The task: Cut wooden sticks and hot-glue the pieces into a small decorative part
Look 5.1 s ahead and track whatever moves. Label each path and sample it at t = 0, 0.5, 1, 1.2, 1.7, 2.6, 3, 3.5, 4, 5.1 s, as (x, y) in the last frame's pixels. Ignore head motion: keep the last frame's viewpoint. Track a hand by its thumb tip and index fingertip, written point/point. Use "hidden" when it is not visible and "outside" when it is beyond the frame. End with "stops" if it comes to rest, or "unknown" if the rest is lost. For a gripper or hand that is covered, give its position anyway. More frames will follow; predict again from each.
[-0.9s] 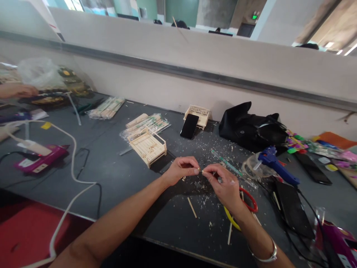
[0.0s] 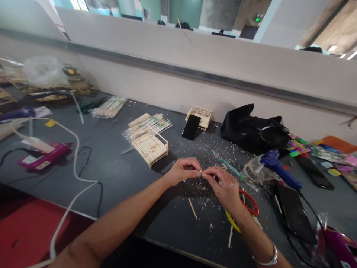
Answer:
small glued cluster of wooden bits: (201, 173) (202, 173) (201, 175) (201, 174) (202, 172) (202, 173) (202, 172) (202, 173) (201, 173) (200, 165)
left hand: (204, 175)/(201, 175) (204, 175)/(201, 176) (204, 177)/(201, 178) (204, 176)/(201, 176) (204, 174)/(201, 175) (204, 174)/(200, 173) (203, 174)/(200, 174) (204, 174)/(200, 174) (204, 175)/(200, 175) (201, 168)/(197, 167)
right hand: (205, 172)/(202, 176) (204, 173)/(202, 176) (204, 173)/(202, 178) (203, 173)/(203, 174) (203, 172)/(202, 176) (204, 172)/(203, 177) (204, 172)/(202, 177) (204, 172)/(202, 177) (204, 172)/(202, 177) (234, 172)/(231, 173)

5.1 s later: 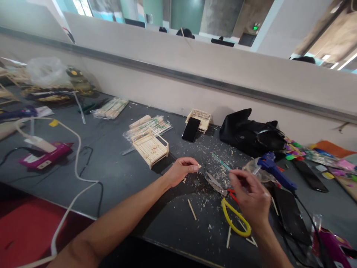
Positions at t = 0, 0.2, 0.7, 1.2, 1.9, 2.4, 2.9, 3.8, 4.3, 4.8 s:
blue hot glue gun: (271, 166) (271, 166) (271, 166) (271, 166) (271, 166) (271, 166) (258, 170) (227, 178) stops
small glued cluster of wooden bits: (200, 166) (199, 165) (202, 170) (204, 175) (203, 177) (199, 167) stops
left hand: (200, 169)/(197, 168) (199, 167)/(197, 166) (203, 172)/(200, 170) (206, 178)/(202, 175) (206, 177)/(201, 176) (200, 168)/(197, 168) (198, 166)/(195, 166) (199, 168)/(196, 168) stops
right hand: (232, 174)/(229, 175) (210, 175)/(208, 174) (207, 175)/(205, 175) (208, 176)/(205, 177) (207, 175)/(206, 180) unknown

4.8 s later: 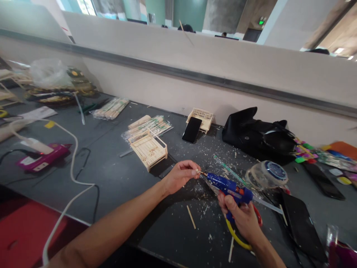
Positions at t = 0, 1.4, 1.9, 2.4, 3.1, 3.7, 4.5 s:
blue hot glue gun: (229, 188) (324, 186) (291, 177) (283, 176) stops
small glued cluster of wooden bits: (198, 171) (195, 166) (193, 164) (190, 160) (191, 161) (195, 166) (199, 171)
tiny cut wooden stick piece: hidden hidden hidden hidden hidden (194, 180) (201, 174)
left hand: (199, 173)/(196, 172) (194, 170)/(194, 168) (194, 167)/(192, 166) (191, 162)/(189, 162) (193, 164)/(191, 164) (197, 169)/(194, 169) (200, 172)/(197, 171)
right hand: (224, 195)/(222, 204) (296, 180)/(296, 183) (278, 171)/(290, 174) (280, 181)/(293, 171) (189, 184)/(183, 182) (193, 180)/(189, 181) (202, 174)/(200, 174)

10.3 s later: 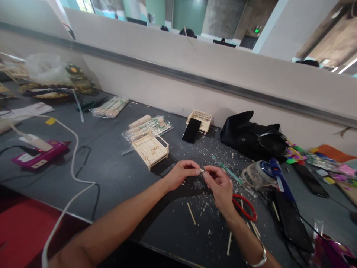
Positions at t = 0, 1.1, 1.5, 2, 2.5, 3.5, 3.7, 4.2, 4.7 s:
small glued cluster of wooden bits: (201, 170) (202, 170) (202, 170) (201, 169) (202, 168) (194, 158) (191, 155) stops
left hand: (203, 172)/(199, 171) (203, 172)/(200, 170) (203, 171)/(199, 170) (202, 169)/(199, 169) (205, 173)/(200, 170) (197, 161)/(193, 161) (193, 158)/(190, 158) stops
right hand: (204, 173)/(203, 169) (203, 172)/(201, 172) (203, 172)/(200, 173) (201, 172)/(200, 171) (201, 172)/(199, 174) (211, 169)/(212, 183) (198, 175)/(194, 179) (188, 178)/(187, 183) (187, 180)/(184, 182)

